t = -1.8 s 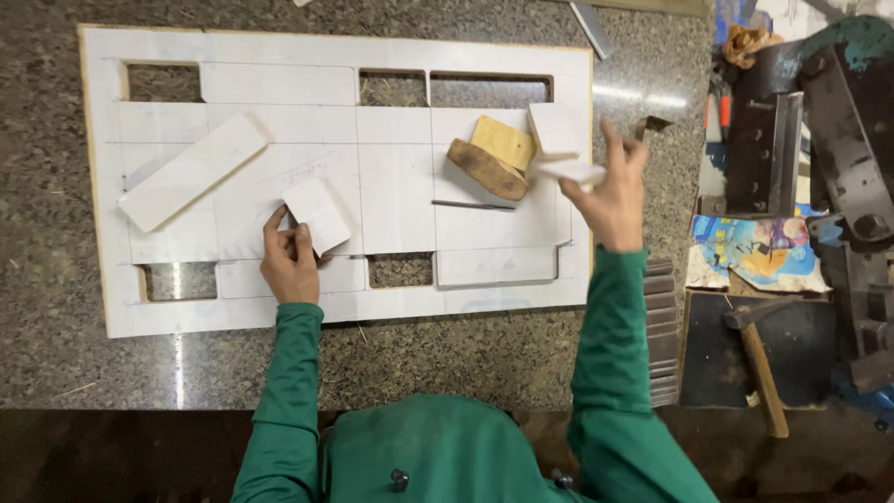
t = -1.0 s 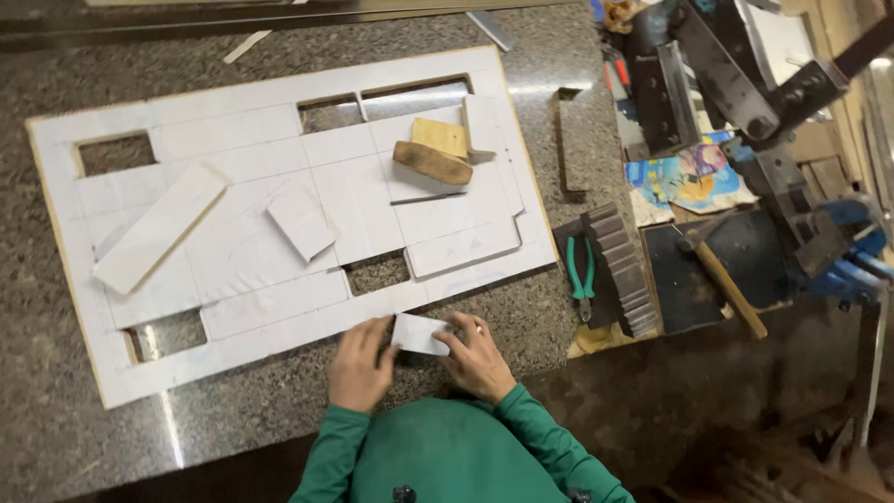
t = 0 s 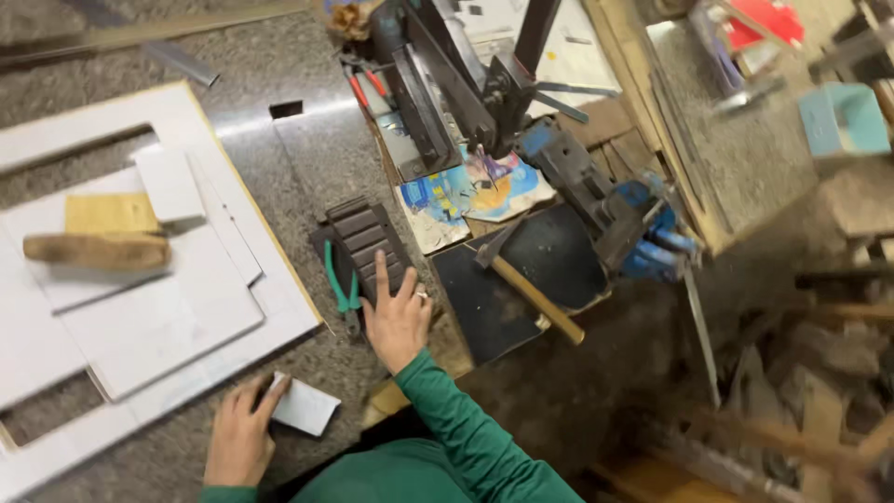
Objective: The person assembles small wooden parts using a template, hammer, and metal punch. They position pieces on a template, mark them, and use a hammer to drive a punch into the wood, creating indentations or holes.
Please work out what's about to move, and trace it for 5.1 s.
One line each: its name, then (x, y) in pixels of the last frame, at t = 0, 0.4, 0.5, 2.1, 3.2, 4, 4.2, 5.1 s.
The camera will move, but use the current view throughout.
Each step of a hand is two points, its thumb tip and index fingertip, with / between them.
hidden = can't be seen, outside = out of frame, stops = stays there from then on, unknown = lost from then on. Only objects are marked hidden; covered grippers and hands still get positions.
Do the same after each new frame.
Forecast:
small white wooden block: (303, 405) (322, 353) (322, 353) (322, 353) (265, 366) (138, 365) (70, 340) (91, 330)
long steel strip: (140, 36) (140, 36) (140, 36) (36, 100) (396, 251) (351, 270) (327, 286) (341, 287)
left hand: (261, 430)/(289, 385) (260, 224)/(261, 212) (224, 146)/(224, 136) outside (261, 385)/(284, 349) (135, 340)/(125, 297) (68, 313)/(48, 269) (93, 306)/(77, 264)
right hand: (368, 302)/(387, 256) (392, 282)/(417, 240) (398, 275)/(423, 235) (391, 279)/(424, 238) (458, 404)/(456, 393) (456, 434)/(451, 393) (451, 435)/(438, 401) (449, 432)/(437, 396)

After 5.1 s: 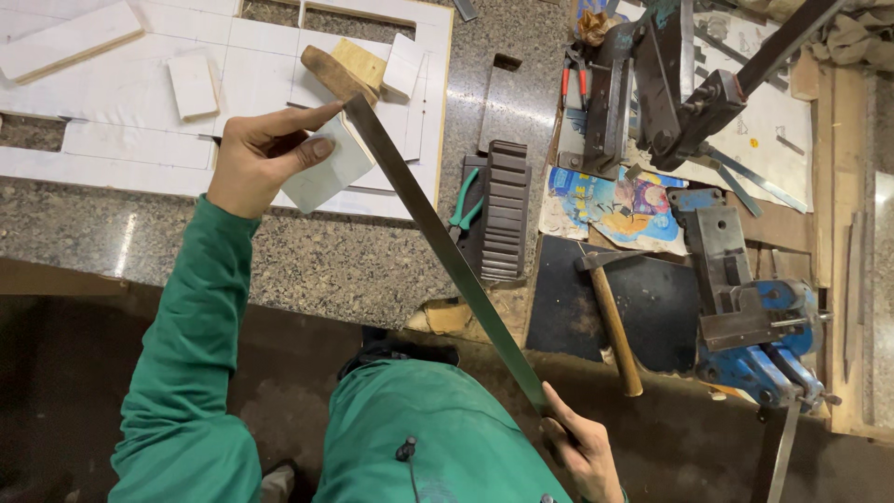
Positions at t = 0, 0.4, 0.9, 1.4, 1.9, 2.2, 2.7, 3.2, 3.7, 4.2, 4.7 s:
small white wooden block: (327, 165) (328, 168) (330, 172) (370, 180) (396, 182) (400, 184) (415, 195) (431, 201) (430, 202) (378, 245) (303, 130)
long steel strip: (453, 263) (451, 261) (449, 263) (462, 253) (457, 249) (455, 250) (480, 234) (489, 238) (481, 270) (483, 301) (477, 294)
left hand: (331, 149)/(336, 108) (333, 153)/(331, 105) (334, 155)/(330, 107) (368, 159)/(350, 109) (390, 165)/(367, 138) (389, 168)/(365, 144) (404, 187)/(365, 163) (426, 201)/(386, 173) (431, 197)/(381, 175) (381, 246)/(342, 207) (371, 254)/(368, 234)
right hand: (546, 426)/(547, 382) (550, 426)/(549, 380) (550, 426)/(548, 381) (538, 427)/(542, 381) (521, 426)/(526, 378) (519, 425)/(523, 377) (526, 410)/(536, 363) (519, 398)/(529, 349) (513, 400)/(510, 357) (517, 389)/(522, 347) (560, 391)/(543, 364)

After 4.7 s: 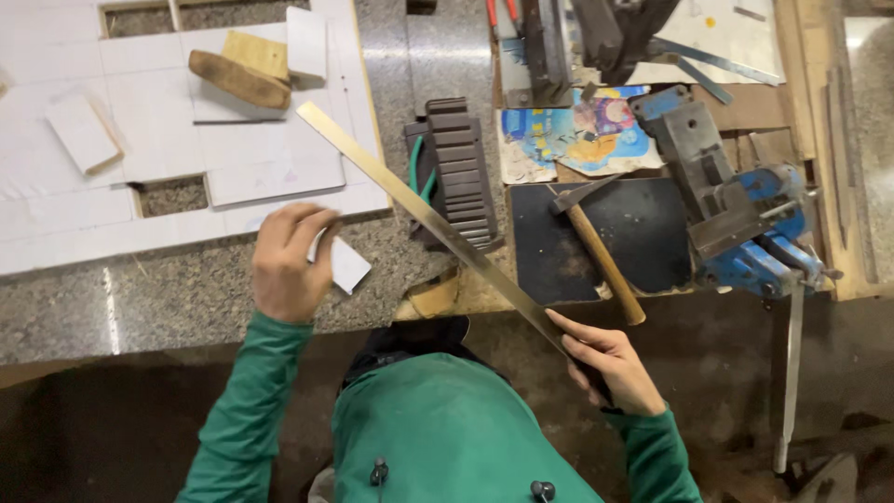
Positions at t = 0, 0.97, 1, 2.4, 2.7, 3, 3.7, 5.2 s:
long steel strip: (468, 254) (433, 264) (432, 266) (350, 249) (296, 209) (241, 158) outside outside
left hand: (341, 235)/(332, 215) (372, 240)/(383, 192) (371, 242)/(381, 193) (270, 238)/(263, 210) (188, 208)/(182, 181) (158, 166)/(149, 142) (122, 89)/(107, 95) (142, 90)/(132, 104)
right hand: (570, 342)/(550, 315) (593, 343)/(566, 322) (594, 344)/(567, 324) (514, 282)/(489, 265) (429, 215)/(420, 205) (362, 140)/(379, 145) outside (236, 12)/outside

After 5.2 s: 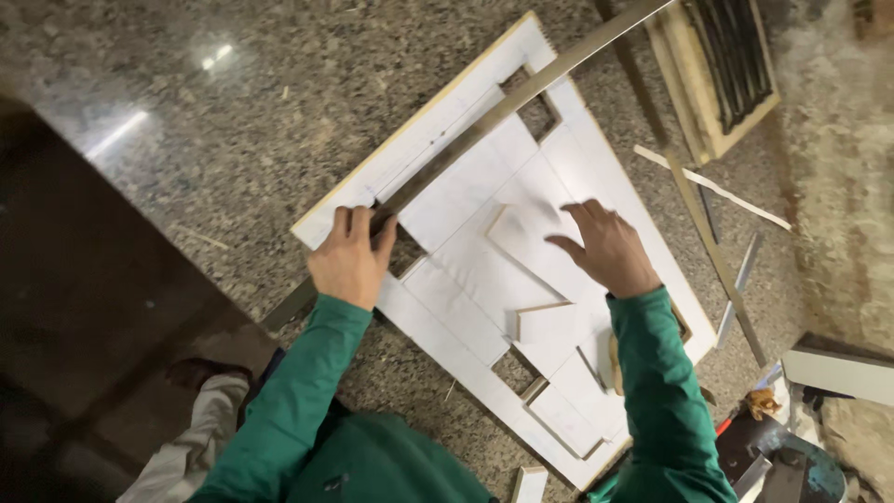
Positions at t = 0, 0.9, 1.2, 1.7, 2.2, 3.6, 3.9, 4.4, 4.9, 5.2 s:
long steel strip: (482, 129) (490, 135) (479, 135) (511, 202) (578, 309) (624, 331) (636, 330) (638, 314) (679, 386) (666, 387)
long white wooden block: (542, 256) (474, 233) stops
small white wooden block: (545, 327) (545, 327) (545, 327) (545, 327) hidden (493, 259) (494, 265) (506, 268) (543, 298) (594, 348)
left hand: (393, 218)/(366, 218) (398, 225)/(371, 223) (392, 229)/(367, 226) (345, 297)/(310, 270) (575, 335)/(597, 295) (456, 269)/(453, 231) (446, 274)/(451, 235) (446, 275)/(445, 231) (445, 287)/(446, 244) (519, 277)/(526, 265)
right hand: (546, 240)/(566, 211) (550, 101)/(524, 85) (537, 104)/(514, 86) (572, 189)/(571, 158) (608, 332)/(619, 297) (588, 437)/(593, 427) (595, 438)/(598, 428) (595, 422)/(599, 413) (631, 462)/(635, 459) (624, 467)/(627, 462)

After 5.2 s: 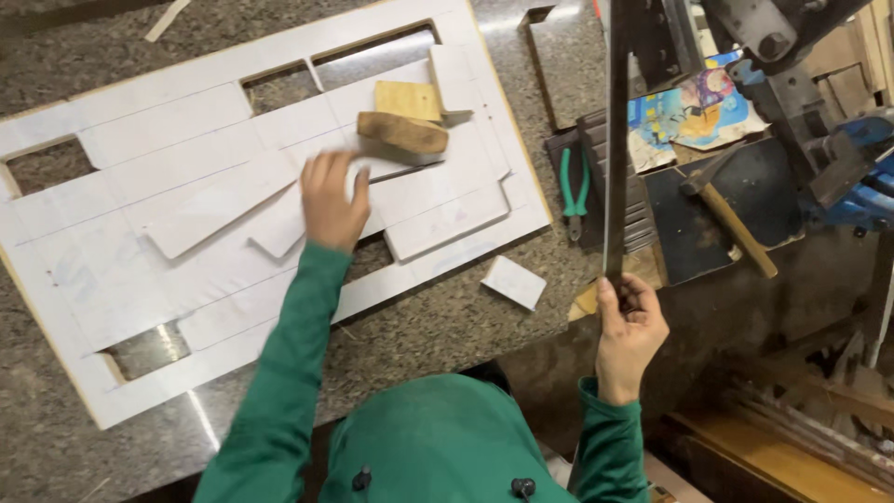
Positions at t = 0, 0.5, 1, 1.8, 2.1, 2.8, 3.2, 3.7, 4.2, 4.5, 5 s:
long steel strip: (616, 161) (616, 162) (596, 172) (472, 195) (439, 202) (486, 211) (504, 232) (574, 240) (610, 258) (623, 268) (646, 258)
wooden block with yellow and white faces: (408, 101) (392, 108) (467, 213) (497, 340) (482, 333) (481, 323) (492, 319) (559, 304) (605, 298) stops
left hand: (362, 170)/(357, 153) (385, 127)/(371, 82) (405, 190)/(442, 167) (497, 330)/(501, 294) (482, 328)/(492, 294) (484, 310)/(491, 277) (493, 304)/(496, 269) (542, 288)/(533, 261) (576, 282)/(553, 251) (579, 284)/(545, 255) (576, 288)/(543, 275)
right hand: (605, 283)/(616, 274) (629, 291)/(635, 277) (622, 280)/(630, 265) (528, 292)/(534, 272) (509, 305)/(515, 282) (516, 283)/(518, 275) (523, 272)/(525, 269) (580, 232)/(582, 229) (609, 209)/(608, 206) (622, 198)/(619, 193) (660, 153)/(660, 149)

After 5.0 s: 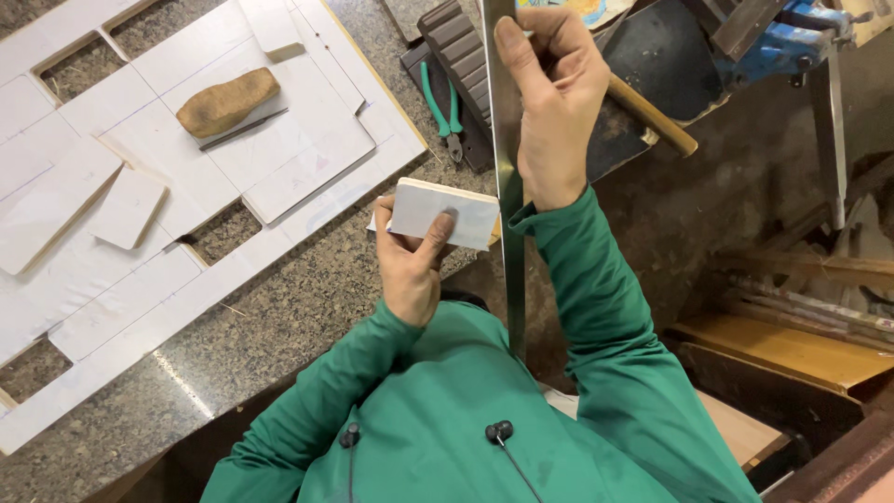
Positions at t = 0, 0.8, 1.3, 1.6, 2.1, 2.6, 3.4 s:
long steel strip: (507, 175) (545, 160) (526, 146) (521, 147) (504, 142) (429, 164) (549, 186)
wooden block with yellow and white faces: (444, 215) (499, 211) (524, 218) (496, 227) (247, 283) (294, 225) (294, 225)
left hand: (445, 217)/(417, 204) (487, 225)/(464, 222) (519, 232)/(492, 239) (483, 243)/(456, 236) (246, 278)/(185, 294) (499, 238)/(496, 219) (588, 222)/(598, 190)
right hand: (508, 29)/(513, 26) outside outside outside outside/(455, 3) (398, 82)/(386, 39) (668, 252)/(672, 216)

